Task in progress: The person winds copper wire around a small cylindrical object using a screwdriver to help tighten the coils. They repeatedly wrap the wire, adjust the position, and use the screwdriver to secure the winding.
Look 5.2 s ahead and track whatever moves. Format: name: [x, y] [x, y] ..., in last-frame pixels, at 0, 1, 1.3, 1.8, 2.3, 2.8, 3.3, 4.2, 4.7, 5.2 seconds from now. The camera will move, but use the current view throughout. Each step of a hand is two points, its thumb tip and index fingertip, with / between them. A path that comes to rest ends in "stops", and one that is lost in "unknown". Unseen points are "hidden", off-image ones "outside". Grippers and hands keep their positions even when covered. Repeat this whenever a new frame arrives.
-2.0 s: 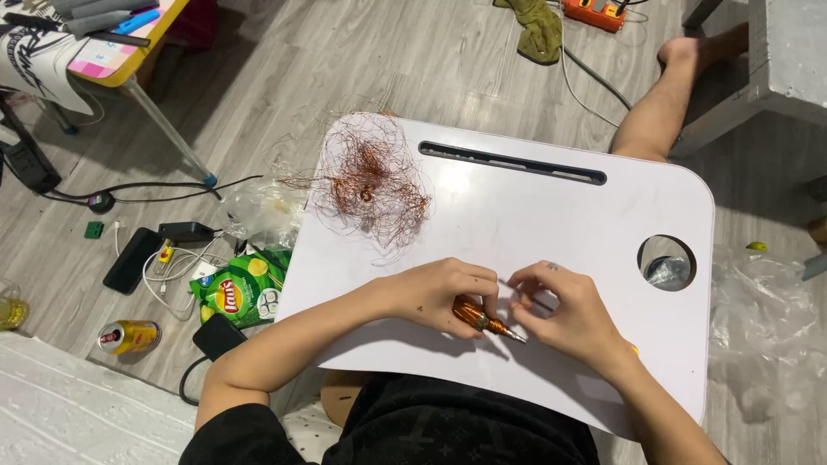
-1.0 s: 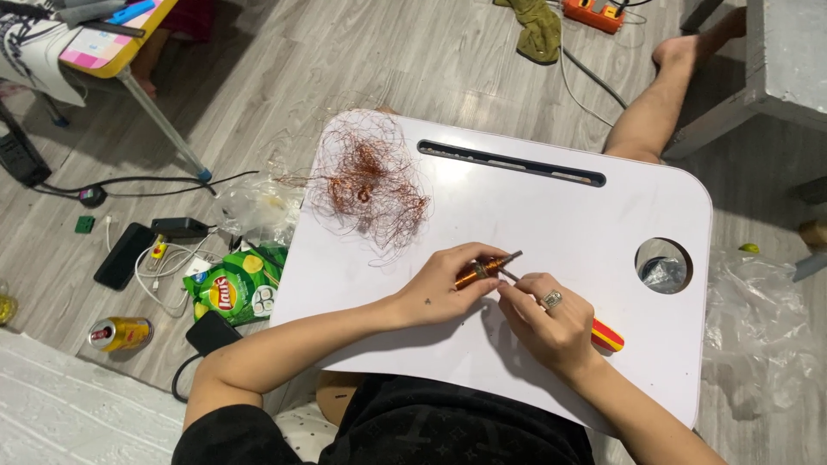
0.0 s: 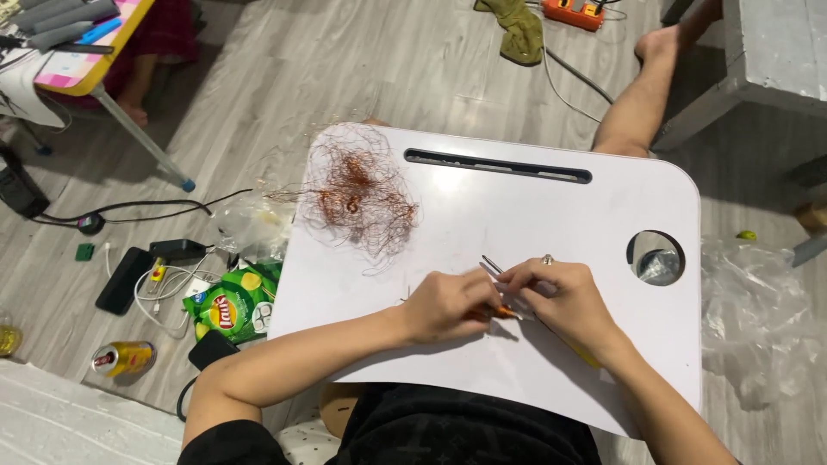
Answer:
copper-wound cylindrical metal rotor: [486, 309] [497, 308] [500, 301] [498, 292] [501, 284] [497, 280] [494, 274] [495, 272] stops
red and yellow screwdriver: [538, 307] [541, 286] [554, 281] [551, 285] [562, 284] [616, 272] [609, 264] [580, 252] [603, 246] [568, 258]
left hand: [499, 323]/[495, 304] [493, 308]/[497, 296] [495, 306]/[493, 291] [496, 300]/[491, 285] [494, 288]/[497, 276] [492, 288]/[500, 271] [488, 284]/[492, 267] [484, 276]/[498, 259] [477, 278]/[494, 260] [476, 278]/[494, 258]
right hand: [515, 294]/[510, 294] [520, 274]/[515, 265] [519, 269]/[515, 262] [514, 271]/[511, 262] [520, 274]/[517, 264] [527, 258]/[524, 252] [530, 255]/[524, 254] [535, 247]/[530, 244] [531, 246]/[524, 239] [526, 245]/[519, 232]

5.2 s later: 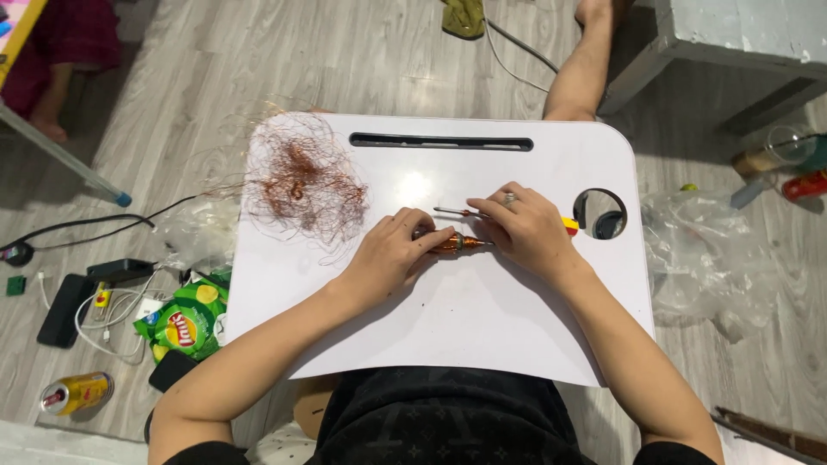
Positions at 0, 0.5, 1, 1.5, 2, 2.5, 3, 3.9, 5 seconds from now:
copper-wound cylindrical metal rotor: [450, 243] [450, 236] [449, 237] [447, 236] [446, 231] [446, 232] [442, 242] [434, 231] [434, 231]
red and yellow screwdriver: [514, 220] [506, 216] [497, 211] [501, 217] [510, 215] [528, 202] [488, 221] [503, 231] [503, 231]
left hand: [436, 254]/[450, 231] [437, 243]/[450, 222] [440, 248]/[442, 224] [435, 248]/[442, 222] [447, 252]/[444, 218] [436, 238]/[435, 219] [427, 233]/[431, 231] [459, 437]/[488, 408] [479, 334]/[488, 317]
right hand: [479, 215]/[470, 202] [482, 206]/[479, 209] [474, 203]/[473, 209] [473, 211]/[474, 213] [482, 209]/[476, 210] [480, 213]/[470, 214] [490, 238]/[497, 237] [452, 337]/[471, 329] [429, 402]/[411, 378]

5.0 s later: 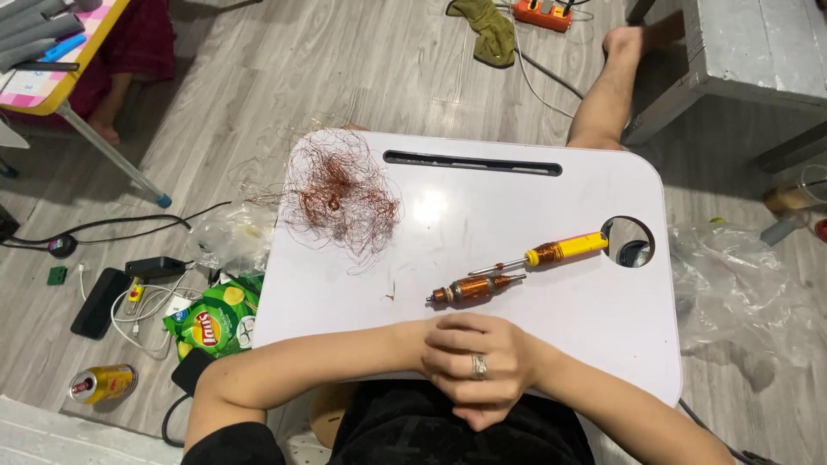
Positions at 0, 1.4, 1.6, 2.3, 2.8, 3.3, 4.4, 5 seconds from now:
copper-wound cylindrical metal rotor: [472, 289] [490, 282] [490, 300] [473, 248] [460, 230] [457, 230] [469, 253] [449, 242]
red and yellow screwdriver: [545, 254] [557, 234] [550, 233] [555, 249] [566, 252] [560, 252] [572, 263] [534, 285]
left hand: [502, 349]/[512, 334] [490, 296]/[484, 270] [489, 316]/[499, 288] [483, 256]/[496, 228] [474, 232]/[484, 203] [465, 228]/[480, 204] [477, 255]/[487, 234] [468, 238]/[476, 224]
right hand: [453, 408]/[436, 382] [535, 227]/[544, 226] [521, 225]/[531, 228] [503, 255]/[505, 254] [482, 260]/[476, 258] [478, 271]/[471, 269] [493, 250]/[484, 255] [479, 271]/[477, 261]

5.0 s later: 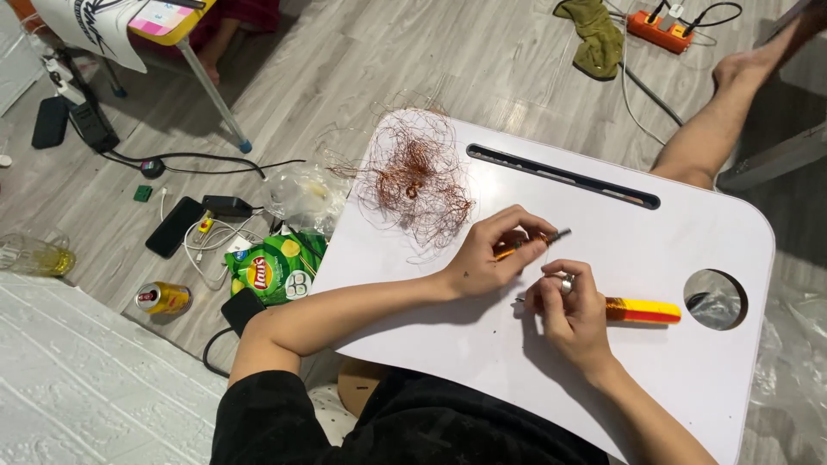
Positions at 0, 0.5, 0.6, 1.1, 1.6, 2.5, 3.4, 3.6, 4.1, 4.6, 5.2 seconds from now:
copper-wound cylindrical metal rotor: [522, 245] [522, 296] [528, 287] [518, 282] [525, 265] [523, 259] [532, 304] [527, 279] [529, 274] [546, 302] [548, 287]
red and yellow screwdriver: [611, 309] [655, 297] [647, 298] [633, 305] [626, 317] [619, 322] [604, 299] [589, 315] [593, 309] [601, 293] [608, 298]
left hand: [542, 246]/[552, 233] [526, 301]/[530, 287] [525, 286]/[530, 272] [544, 296]/[553, 279] [532, 270]/[536, 244] [539, 272]/[534, 249] [530, 312]/[528, 302] [539, 298]/[537, 281] [539, 289]/[540, 272] [543, 306]/[545, 303] [536, 295]/[530, 299]
right hand: [544, 281]/[544, 271] [557, 273]/[568, 284] [550, 276]/[561, 289] [545, 288]/[544, 282] [539, 302]/[545, 301] [533, 306]/[529, 301] [571, 296]/[573, 285] [556, 315]/[556, 304] [566, 324]/[549, 309] [575, 289]/[568, 280] [576, 297]/[577, 285]

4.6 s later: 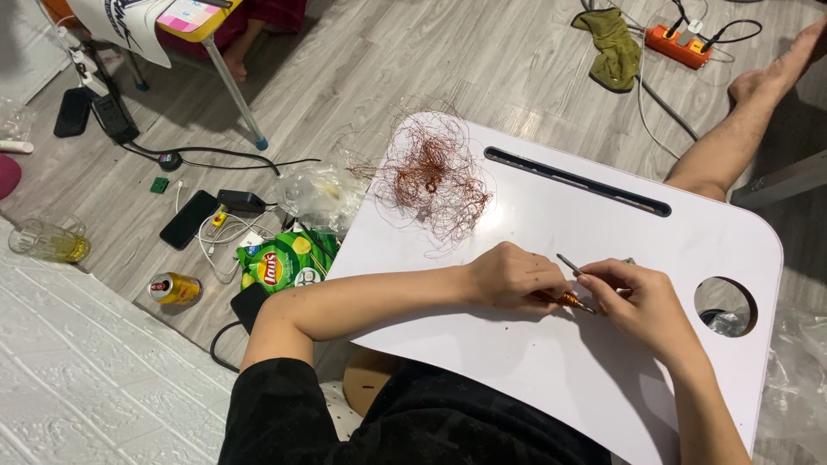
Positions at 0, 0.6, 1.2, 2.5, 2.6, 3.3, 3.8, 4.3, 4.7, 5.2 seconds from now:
copper-wound cylindrical metal rotor: [558, 296] [561, 281] [556, 261] [565, 262] [566, 264] [556, 232] [572, 249] [567, 244] [565, 238] [569, 247]
red and yellow screwdriver: [612, 289] [620, 294] [623, 292] [629, 269] [633, 270] [646, 260] [648, 267] [650, 278] [656, 258] [646, 281]
left hand: [555, 300]/[558, 296] [549, 289]/[542, 292] [551, 265]/[560, 259] [555, 274]/[570, 254] [557, 276]/[572, 252] [550, 242]/[549, 214] [556, 259]/[573, 229] [552, 249]/[566, 232] [548, 247]/[558, 235] [549, 244]/[559, 246]
right hand: [587, 285]/[580, 277] [588, 293]/[589, 280] [594, 306]/[585, 285] [608, 281]/[630, 256] [614, 295]/[637, 263] [630, 273]/[652, 268] [626, 273]/[658, 265] [643, 286]/[657, 272] [648, 261]/[665, 260] [640, 293]/[659, 275]

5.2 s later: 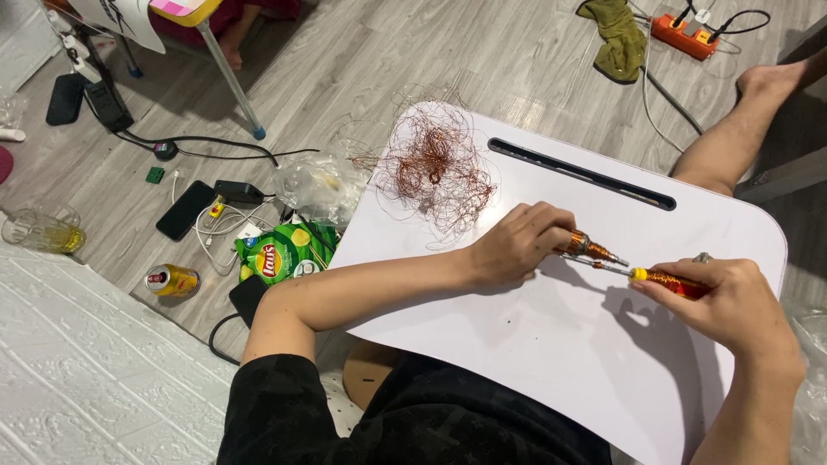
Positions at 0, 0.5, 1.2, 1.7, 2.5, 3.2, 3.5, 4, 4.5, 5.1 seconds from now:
copper-wound cylindrical metal rotor: [576, 243] [577, 233] [569, 244] [580, 246] [574, 252] [573, 235] [575, 237] [582, 244] [590, 306] [590, 308]
red and yellow screwdriver: [653, 278] [667, 253] [653, 281] [659, 271] [634, 283] [622, 285] [616, 288] [621, 286] [635, 278] [646, 279]
left hand: [555, 240]/[566, 241] [562, 243]/[565, 230] [551, 248]/[576, 219] [563, 250]/[584, 229] [563, 260]/[577, 246] [550, 239]/[577, 218] [549, 241]/[580, 219] [554, 250]/[586, 228] [570, 300]/[597, 299] [575, 303]/[593, 298]
right hand: [646, 289]/[665, 272] [652, 256]/[691, 257] [639, 299]/[676, 280] [643, 280]/[679, 286] [625, 289]/[629, 276] [594, 285]/[591, 270] [588, 281]/[590, 273] [589, 275]/[584, 260] [602, 279]/[592, 251] [609, 279]/[616, 266]

